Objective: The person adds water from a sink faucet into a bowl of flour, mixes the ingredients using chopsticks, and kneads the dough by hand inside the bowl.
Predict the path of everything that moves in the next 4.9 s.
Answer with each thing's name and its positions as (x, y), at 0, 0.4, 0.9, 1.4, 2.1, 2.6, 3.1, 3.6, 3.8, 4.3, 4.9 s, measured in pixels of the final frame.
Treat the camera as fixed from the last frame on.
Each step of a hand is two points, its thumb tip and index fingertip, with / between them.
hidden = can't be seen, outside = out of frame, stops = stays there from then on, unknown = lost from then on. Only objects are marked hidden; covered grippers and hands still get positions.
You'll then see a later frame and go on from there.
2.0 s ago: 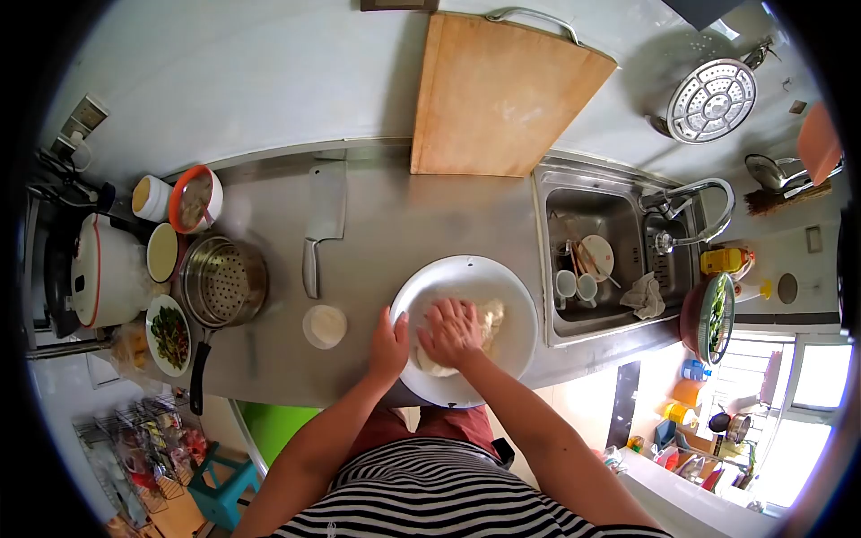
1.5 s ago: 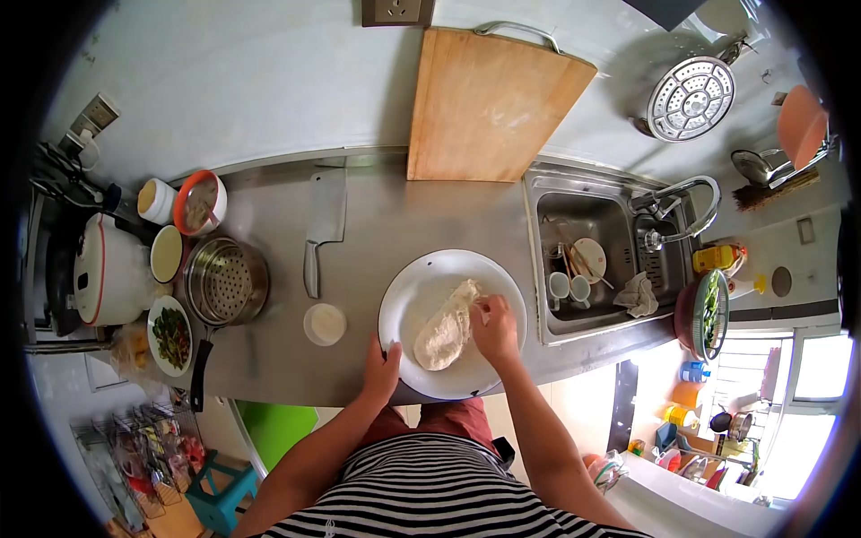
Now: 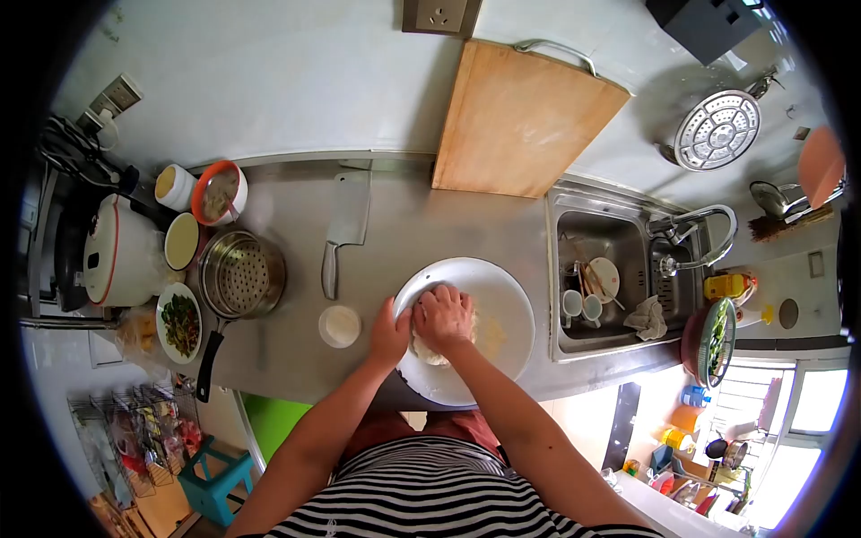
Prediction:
lump of dough: (441, 335) (455, 351) (450, 336) (455, 358) (458, 335) (463, 344) (451, 338) (445, 353) (451, 351) (456, 350) (444, 362)
left hand: (408, 311)/(400, 297) (413, 313)/(402, 299) (412, 314)/(401, 301) (412, 315)/(399, 300) (413, 316)/(400, 300) (414, 314)/(402, 299) (412, 320)/(404, 306) (414, 315)/(408, 302) (415, 317)/(412, 308) (406, 348)/(398, 337) (399, 326)/(392, 316)
right hand: (420, 309)/(427, 305) (455, 341)/(457, 332) (426, 316)/(432, 319) (441, 351)/(446, 346) (441, 328)/(448, 330) (433, 344)/(441, 332) (430, 323)/(437, 322) (440, 339)/(445, 332) (462, 329)/(460, 319) (483, 325)/(497, 314) (450, 325)/(456, 328)

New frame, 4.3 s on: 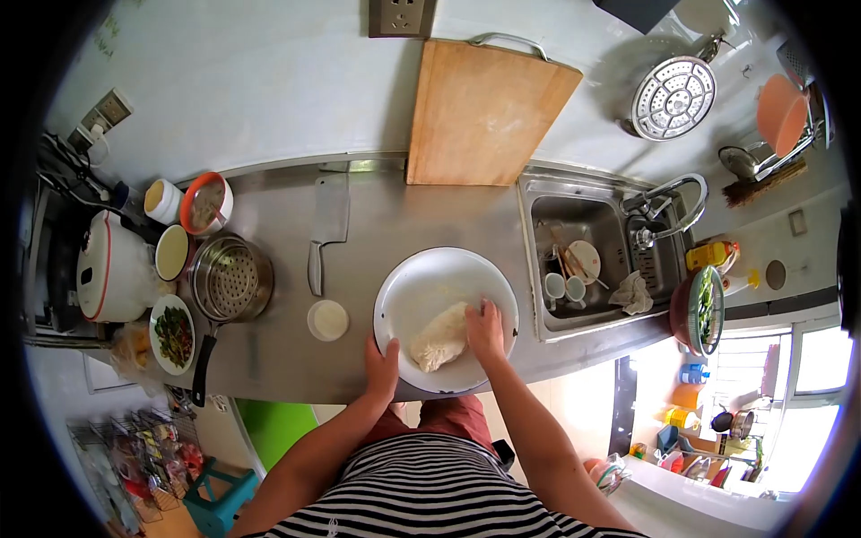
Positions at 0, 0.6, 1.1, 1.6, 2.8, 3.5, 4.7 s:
lump of dough: (443, 336) (432, 348) (425, 323) (437, 348) (446, 339) (430, 343) (463, 340)
left hand: (393, 336)/(385, 327) (385, 316)/(378, 307) (387, 316)/(374, 306) (391, 323)/(377, 311) (393, 316)/(378, 303) stops
right hand: (466, 309)/(480, 298) (434, 310)/(440, 313) (405, 297)/(410, 297) (425, 327)/(434, 330) (439, 344)/(450, 322) (423, 355)/(416, 337) (456, 339)/(474, 329)

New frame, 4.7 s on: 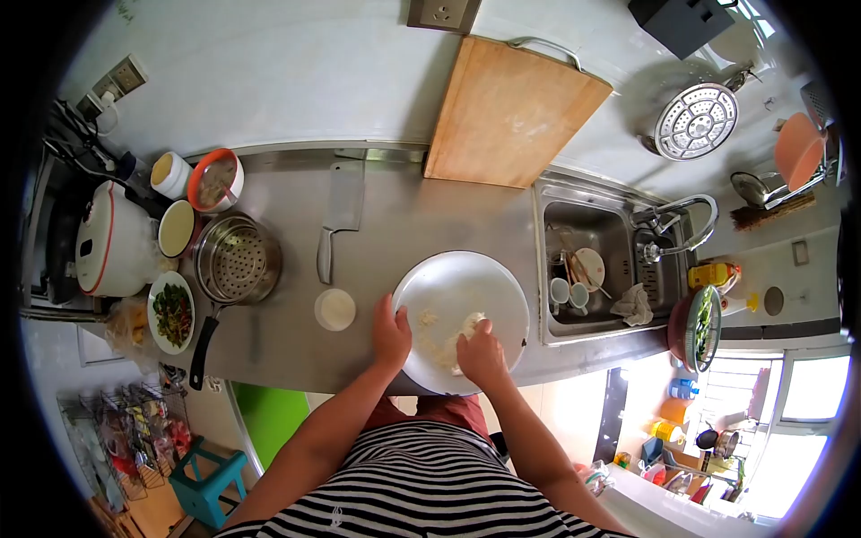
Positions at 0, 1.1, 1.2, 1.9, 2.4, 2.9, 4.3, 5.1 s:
lump of dough: (470, 339) (434, 328) (438, 323) (426, 334) (437, 314) (442, 339) (440, 325) (440, 325)
small clear plastic cup of flour: (335, 309) (335, 309) (335, 309) (335, 309) (335, 309) (335, 309) (338, 304) (448, 330)
left hand: (403, 309)/(391, 294) (403, 309)/(389, 293) (404, 308)/(389, 292) (400, 306)/(391, 297) (400, 305)/(391, 291) (400, 305)/(392, 291) (359, 320)/(311, 281) (435, 350)/(463, 309)
right hand: (463, 337)/(481, 329) (425, 310)/(434, 293) (444, 301)/(454, 286) (414, 338)/(415, 319) (424, 284)/(432, 284) (438, 331)/(440, 321) (443, 321)/(440, 328) (461, 310)/(447, 307)

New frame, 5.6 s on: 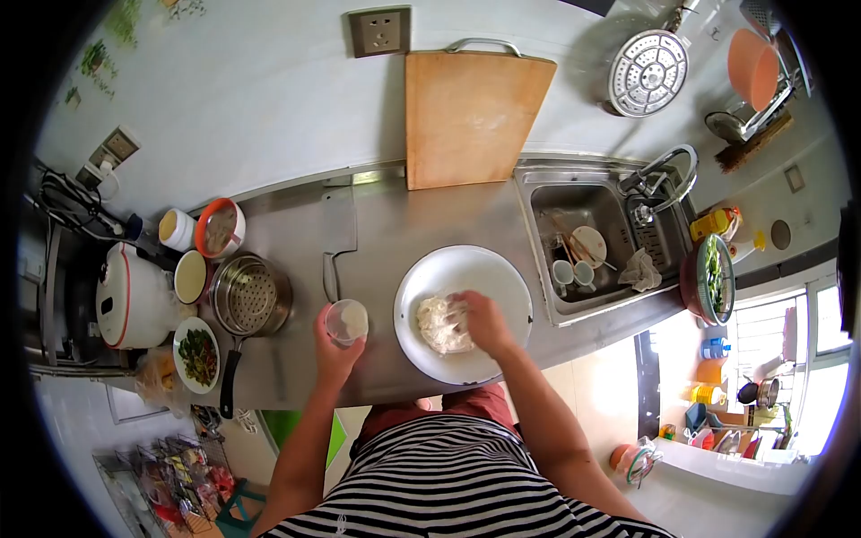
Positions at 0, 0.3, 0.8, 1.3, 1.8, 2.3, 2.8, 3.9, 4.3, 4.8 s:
lump of dough: (447, 323) (447, 323) (447, 323) (440, 320) (440, 316) (460, 327) (454, 325) (464, 332) (457, 319) (476, 333)
left hand: (362, 337)/(331, 308) (352, 346)/(325, 320) (374, 358)/(340, 323) (411, 320)/(395, 300) stops
right hand: (468, 317)/(451, 303) (485, 308)/(473, 288) (483, 321)/(471, 303) (424, 333)/(418, 307) (428, 302)/(432, 285) (463, 310)/(478, 295) (442, 324)/(436, 305) (449, 332)/(447, 324) (426, 305)/(432, 300) (450, 338)/(452, 329)

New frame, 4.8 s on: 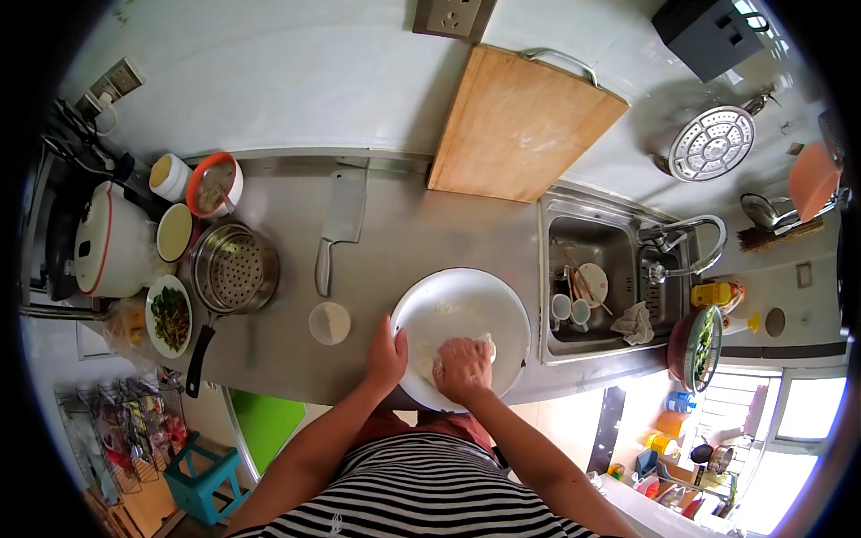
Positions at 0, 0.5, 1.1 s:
lump of dough: (465, 359) (453, 338) (463, 352)
right hand: (439, 362)/(443, 353) (423, 339)/(428, 326) (422, 366)/(437, 368)

